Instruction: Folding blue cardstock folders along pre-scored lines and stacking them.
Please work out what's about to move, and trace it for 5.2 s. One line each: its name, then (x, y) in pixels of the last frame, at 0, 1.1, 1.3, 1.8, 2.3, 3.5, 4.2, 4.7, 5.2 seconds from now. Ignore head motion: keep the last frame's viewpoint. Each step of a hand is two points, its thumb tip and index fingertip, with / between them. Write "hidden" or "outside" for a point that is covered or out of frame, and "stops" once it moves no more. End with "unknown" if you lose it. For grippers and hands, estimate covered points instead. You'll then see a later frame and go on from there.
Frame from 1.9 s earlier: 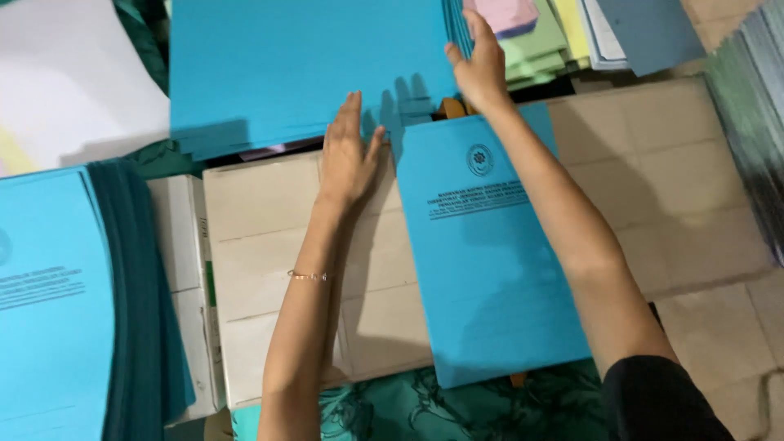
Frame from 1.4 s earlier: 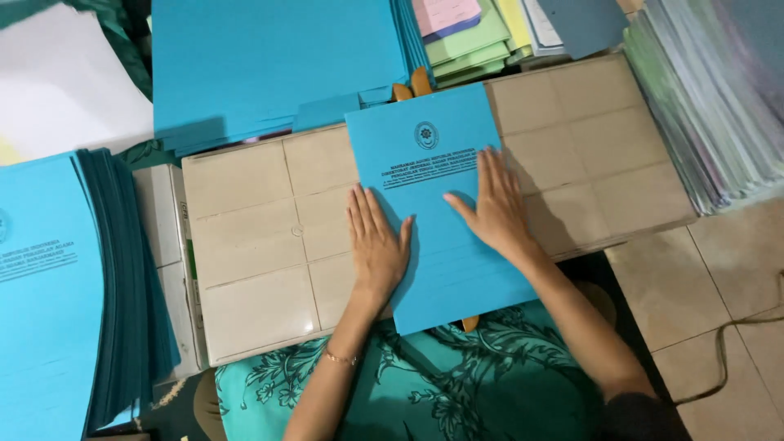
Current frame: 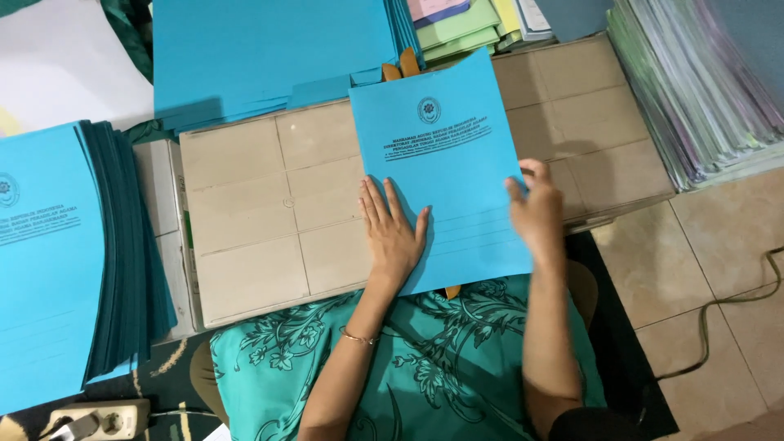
blue cardstock folder: (441, 178) (435, 189) (431, 187) (368, 195) (359, 198) (361, 198) (364, 195) (358, 199) (351, 200)
left hand: (431, 208)/(387, 180) (455, 172)/(450, 155) (413, 165)/(426, 170) (184, 185)/(199, 180) (344, 223)/(305, 184) (378, 127)/(357, 98) (373, 124)/(351, 98) stops
right hand: (506, 183)/(522, 166) (477, 196)/(480, 161) (492, 193)/(495, 168) (504, 194)/(502, 170) (427, 200)/(439, 166) (395, 153)/(405, 112) (375, 79)/(393, 54) (425, 122)/(452, 98) (453, 173)/(484, 141)

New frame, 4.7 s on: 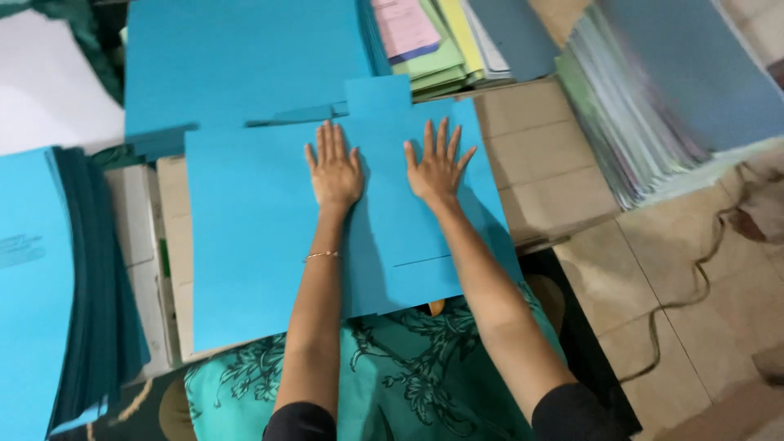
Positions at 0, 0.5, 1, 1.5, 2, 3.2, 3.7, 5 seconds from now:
blue cardstock folder: (345, 218) (347, 212) (353, 194) (363, 187) (362, 200) (355, 202) (351, 194) (350, 188)
left hand: (357, 150)/(337, 126) (357, 151)/(337, 128) (358, 154)/(338, 131) (358, 157)/(337, 132) (358, 159)/(339, 138) (413, 320)/(372, 239) (411, 319)/(374, 238) (376, 180)/(337, 152)
right hand: (407, 146)/(430, 124) (434, 192)/(461, 163) (426, 135)/(452, 109) (452, 216)/(467, 182) (468, 252)/(476, 212) (415, 272)/(425, 230) (407, 267)/(410, 224) (432, 189)/(454, 158)

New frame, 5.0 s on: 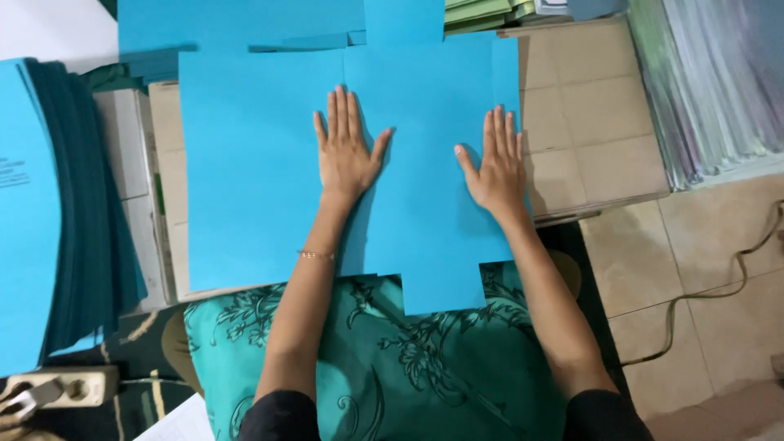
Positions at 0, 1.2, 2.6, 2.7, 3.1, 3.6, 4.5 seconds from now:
blue cardstock folder: (353, 162) (329, 261) outside outside outside stops
blue cardstock folder: hidden hidden (409, 120) (409, 120) (409, 120) (422, 144) (282, 208)
left hand: (393, 132)/(351, 94) (389, 254)/(361, 211) (321, 30)/(311, 30) (321, 33)/(304, 10) (393, 186)/(358, 132) (400, 190)/(360, 138) (162, 122)/(225, 72)
right hand: (456, 150)/(488, 115) (504, 214)/(520, 208) unknown

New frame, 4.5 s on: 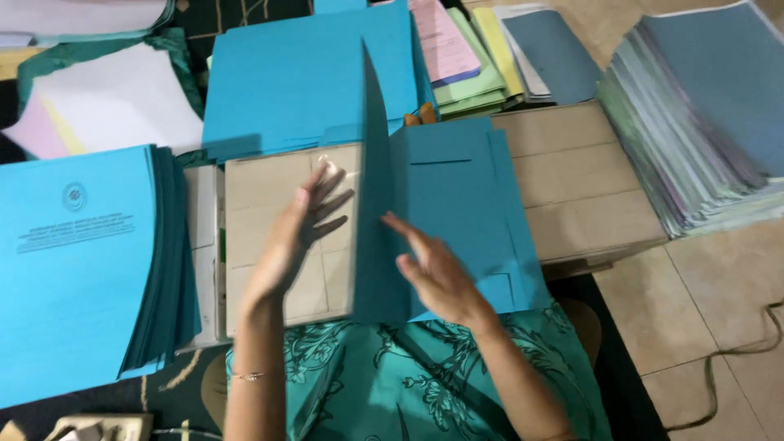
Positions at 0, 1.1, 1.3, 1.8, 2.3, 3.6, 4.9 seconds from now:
blue cardstock folder: (404, 220) (380, 212) (381, 212) (381, 209) (381, 218) (381, 218) (388, 224)
left hand: (299, 189)/(326, 163) (424, 264)/(399, 229) (414, 215)/(395, 187) (404, 161)/(388, 139) (410, 188)/(391, 164) (419, 217)/(399, 192) (414, 219)/(395, 193)
right hand: (400, 261)/(384, 221) (427, 235)/(446, 200) (427, 237)/(447, 202) (427, 236)/(448, 203) (430, 228)/(447, 198) (406, 163)/(423, 131) (468, 177)/(492, 160)

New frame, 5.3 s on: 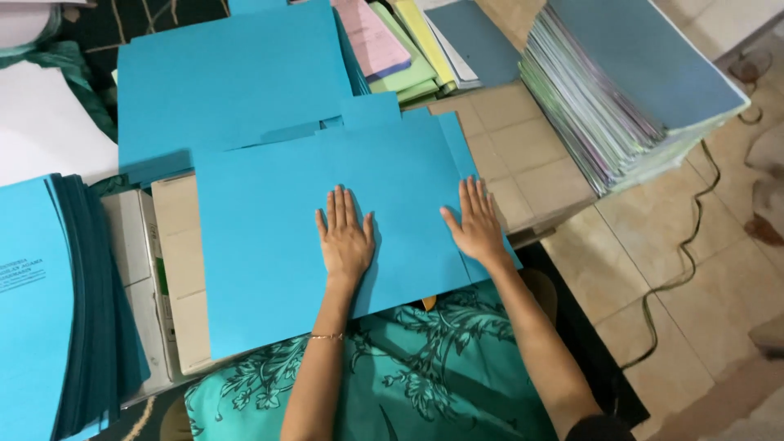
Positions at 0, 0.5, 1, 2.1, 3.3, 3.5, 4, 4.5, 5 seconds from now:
left hand: (371, 214)/(347, 192) (371, 211)/(347, 188) (371, 215)/(345, 192) (471, 299)/(437, 251) (357, 270)/(329, 245) (357, 269)/(331, 243) (347, 185)/(327, 166) (363, 231)/(343, 207) (368, 291)/(348, 260)
right hand: (442, 209)/(462, 182) (419, 149)/(438, 124) (433, 177)/(445, 147) (448, 260)/(456, 197) (408, 272)/(416, 235) (380, 299)/(372, 263) (380, 306)/(375, 270) (381, 298)/(373, 264) (437, 244)/(446, 218)

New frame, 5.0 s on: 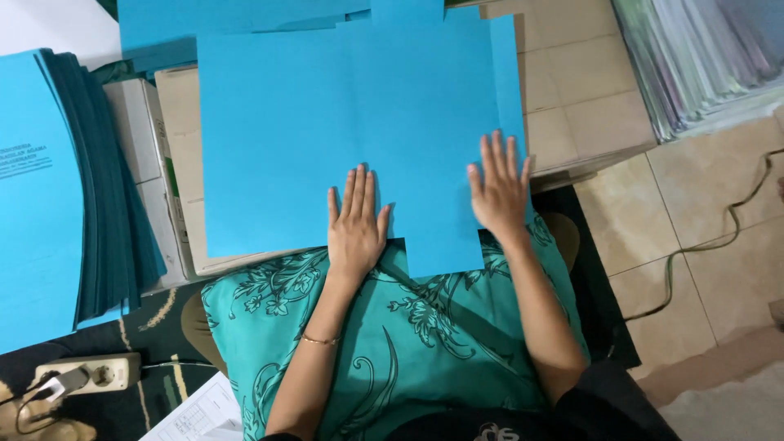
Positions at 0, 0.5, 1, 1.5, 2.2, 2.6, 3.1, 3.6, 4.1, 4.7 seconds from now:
blue cardstock folder: (360, 135) (352, 144) (317, 32) outside outside stops
blue cardstock folder: hidden hidden (474, 156) (474, 156) (474, 156) (432, 110) (441, 113) (358, 157) (356, 136) (355, 133)
left hand: (390, 206)/(372, 171) (395, 226)/(380, 189) (388, 152)/(364, 112) (337, 9)/outside (394, 101)/(362, 56) (410, 167)/(372, 130) (414, 164)/(373, 140) (256, 126)/(198, 60) (231, 157)/(177, 132) (375, 80)/(355, 45)
right hand: (470, 165)/(484, 137) (534, 163)/(539, 158) (522, 36)/(531, 21) outside outside (488, 137)/(512, 123) (545, 97)/(511, 88) (316, 230)/(301, 169) (422, 156)/(437, 121) (421, 151)/(436, 112)

